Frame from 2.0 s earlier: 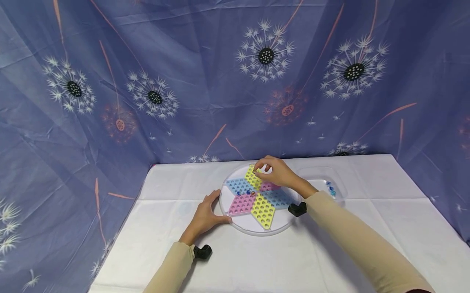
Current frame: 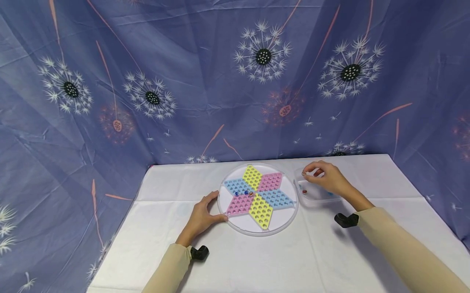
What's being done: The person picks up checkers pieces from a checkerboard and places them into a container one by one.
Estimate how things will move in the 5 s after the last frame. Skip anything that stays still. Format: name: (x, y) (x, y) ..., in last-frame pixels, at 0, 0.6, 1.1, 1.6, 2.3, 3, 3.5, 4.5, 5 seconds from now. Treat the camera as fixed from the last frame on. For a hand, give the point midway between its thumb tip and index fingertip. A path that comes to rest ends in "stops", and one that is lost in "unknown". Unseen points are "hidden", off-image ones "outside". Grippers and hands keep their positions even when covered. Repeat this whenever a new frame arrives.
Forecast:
right hand: (309, 175) (307, 180) (307, 180) (307, 179) (305, 177) (298, 170) (293, 170) (266, 176) (256, 180)

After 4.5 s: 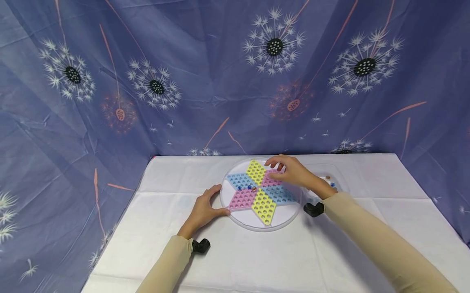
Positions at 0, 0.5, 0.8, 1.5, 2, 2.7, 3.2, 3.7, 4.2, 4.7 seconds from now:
red glass marble: (254, 188) (254, 188) (254, 188) (254, 188) (254, 188) (254, 188) (254, 188) (253, 182) (253, 178) (254, 177)
right hand: (271, 172) (261, 176) (258, 181) (257, 189) (257, 191) (257, 191) (257, 190) (257, 183) (257, 178) (258, 178)

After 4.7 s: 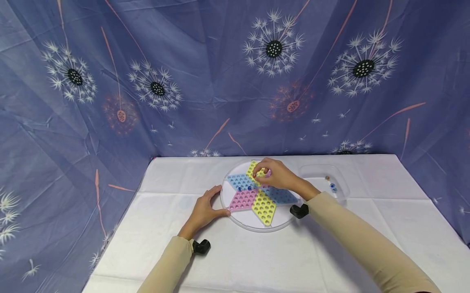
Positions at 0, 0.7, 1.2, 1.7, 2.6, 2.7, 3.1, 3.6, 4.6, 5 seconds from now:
red glass marble: (254, 177) (265, 176) (282, 171) (299, 168) (309, 172) (309, 173) (308, 177) (307, 178) (310, 187) (310, 187)
right hand: (258, 178) (269, 176) (286, 173) (303, 169) (314, 173) (314, 174) (312, 179) (312, 181) (311, 175) (313, 171)

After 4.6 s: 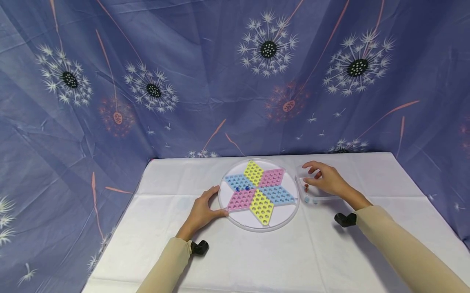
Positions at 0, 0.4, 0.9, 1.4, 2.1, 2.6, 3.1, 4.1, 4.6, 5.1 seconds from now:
blue glass marble: (247, 187) (247, 187) (247, 187) (247, 187) (247, 187) (247, 187) (247, 187) (246, 188) (247, 187) (244, 177)
right hand: (308, 174) (309, 170) (304, 166) (292, 166) (264, 173) (252, 183) (250, 190) (250, 189) (250, 189) (248, 179)

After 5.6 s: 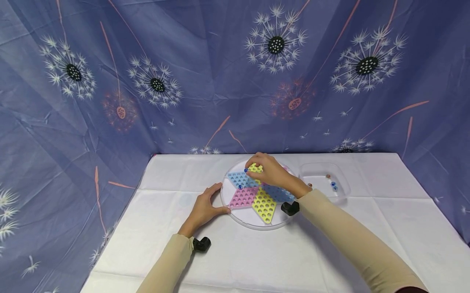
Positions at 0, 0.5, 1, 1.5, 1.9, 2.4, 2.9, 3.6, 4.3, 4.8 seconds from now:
blue glass marble: (245, 170) (249, 170) (265, 169) (293, 167) (308, 167) (309, 170) (307, 176) (307, 177) (304, 181) (304, 181)
right hand: (250, 172) (253, 173) (270, 171) (298, 169) (312, 169) (315, 172) (313, 178) (312, 180) (312, 176) (306, 172)

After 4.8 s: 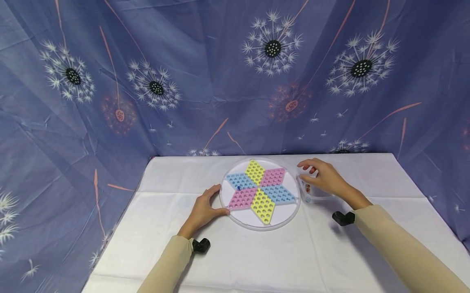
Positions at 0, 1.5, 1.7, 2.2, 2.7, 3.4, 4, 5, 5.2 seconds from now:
blue glass marble: (239, 188) (239, 188) (239, 188) (239, 188) (238, 187) (238, 187) (237, 182) (242, 176) (248, 175)
right hand: (303, 172) (250, 177) (246, 179) (242, 187) (242, 190) (242, 190) (242, 185) (246, 178) (252, 177)

